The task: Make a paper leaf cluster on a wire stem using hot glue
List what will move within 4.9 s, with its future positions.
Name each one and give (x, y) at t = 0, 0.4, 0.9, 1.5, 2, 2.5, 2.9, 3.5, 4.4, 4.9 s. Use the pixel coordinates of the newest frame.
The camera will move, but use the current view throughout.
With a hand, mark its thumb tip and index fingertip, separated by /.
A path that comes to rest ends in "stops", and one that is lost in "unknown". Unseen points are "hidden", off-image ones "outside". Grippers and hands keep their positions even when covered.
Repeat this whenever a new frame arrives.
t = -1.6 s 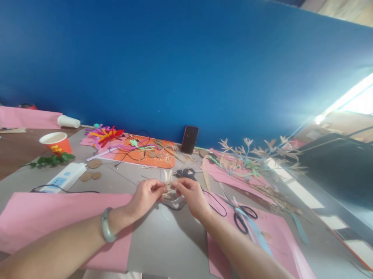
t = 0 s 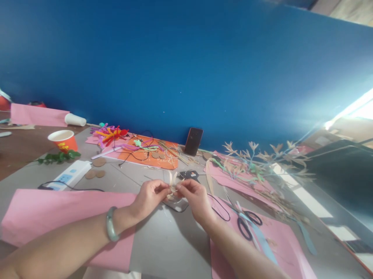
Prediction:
beige paper leaf cluster on wire stem: (173, 184) (173, 184) (173, 184) (172, 184) (171, 184) (172, 185) (172, 185) (172, 185) (172, 183) (159, 165)
left hand: (172, 189)/(171, 191) (172, 191)/(171, 193) (172, 190)/(170, 193) (174, 190)/(172, 194) (172, 191)/(168, 194) (171, 192)/(169, 195) (171, 192)/(169, 195) (170, 193)/(168, 197) (170, 188)/(168, 193) (159, 170)/(159, 173)
right hand: (176, 183)/(179, 186) (175, 184)/(179, 189) (174, 184)/(179, 189) (174, 185)/(178, 190) (173, 186)/(177, 189) (173, 186)/(178, 189) (173, 186)/(177, 189) (171, 187)/(175, 192) (173, 185)/(176, 190) (180, 182)/(180, 199)

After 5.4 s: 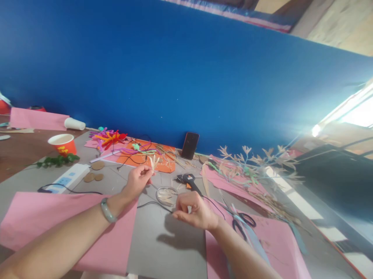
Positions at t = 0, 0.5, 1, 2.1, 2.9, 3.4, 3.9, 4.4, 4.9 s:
beige paper leaf cluster on wire stem: (153, 165) (155, 164) (156, 164) (158, 167) (160, 169) stops
black hot glue gun: (188, 180) (188, 180) (187, 179) (180, 183) stops
left hand: (155, 169)/(154, 173) (156, 170)/(155, 173) (156, 170)/(156, 174) (156, 174)/(158, 178) (158, 175)/(160, 180) stops
right hand: (172, 212)/(182, 216) (191, 178)/(192, 169) (192, 185)/(195, 189) (176, 194)/(176, 194) (175, 187)/(179, 201) unknown

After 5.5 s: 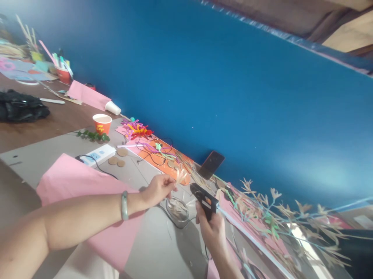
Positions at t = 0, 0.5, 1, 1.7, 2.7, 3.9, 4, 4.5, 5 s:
beige paper leaf cluster on wire stem: (180, 177) (181, 180) (185, 191) (187, 199) (186, 196) stops
left hand: (176, 184)/(175, 187) (178, 186)/(177, 193) (182, 197)/(181, 204) (184, 203)/(181, 208) (179, 202)/(176, 208) (177, 202)/(173, 207) stops
right hand: (197, 203)/(196, 217) (198, 202)/(204, 206) (191, 205)/(188, 203) (185, 204)/(183, 207) (186, 206)/(182, 203) (185, 216)/(180, 203) stops

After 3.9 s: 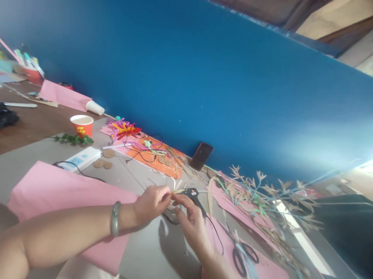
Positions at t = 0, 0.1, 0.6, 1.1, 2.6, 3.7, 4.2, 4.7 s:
left hand: (169, 196)/(165, 201) (169, 196)/(165, 201) (168, 197)/(165, 202) (168, 197)/(165, 202) (168, 197)/(165, 203) (176, 193)/(174, 196) (178, 196)/(175, 196) (178, 200)/(175, 201)
right hand: (178, 209)/(171, 197) (178, 209)/(171, 197) (178, 209)/(171, 198) (178, 207)/(171, 198) (178, 207)/(171, 199) (173, 197)/(174, 199) (175, 197)/(175, 202) (176, 199)/(176, 203)

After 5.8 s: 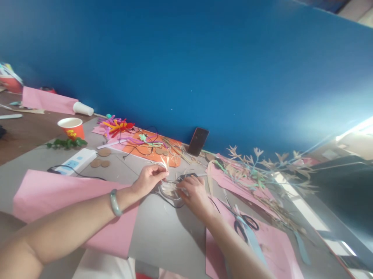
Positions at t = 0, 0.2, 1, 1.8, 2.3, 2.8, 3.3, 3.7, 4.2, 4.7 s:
beige paper leaf cluster on wire stem: (166, 164) (167, 167) (167, 167) (170, 172) (173, 176) (174, 178) (174, 176) (174, 177) stops
left hand: (170, 173)/(168, 175) (170, 175)/(168, 178) (169, 176)/(168, 178) (172, 179)/(170, 181) (175, 186)/(171, 188) (175, 188)/(172, 190) (175, 184)/(172, 187) (175, 183)/(173, 185) (174, 186)/(174, 187) (175, 187)/(173, 189)
right hand: (179, 189)/(177, 189) (173, 188)/(171, 188) (171, 187)/(172, 188) (175, 183)/(176, 188) (178, 183)/(178, 184) (180, 182)/(180, 183) (176, 182)/(178, 183) (181, 179)/(182, 182) (181, 180)/(182, 183) (179, 182)/(181, 186)

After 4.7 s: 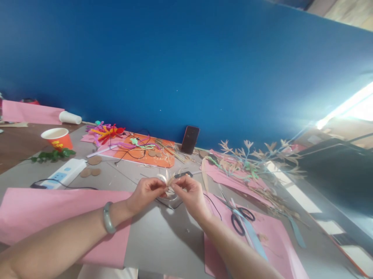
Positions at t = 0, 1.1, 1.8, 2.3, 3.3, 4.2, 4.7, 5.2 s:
left hand: (168, 188)/(167, 190) (168, 189)/(165, 190) (168, 191)/(166, 193) (169, 191)/(166, 191) (167, 190)/(164, 193) (171, 193)/(169, 194) (172, 196)/(170, 196) (171, 196)/(169, 197)

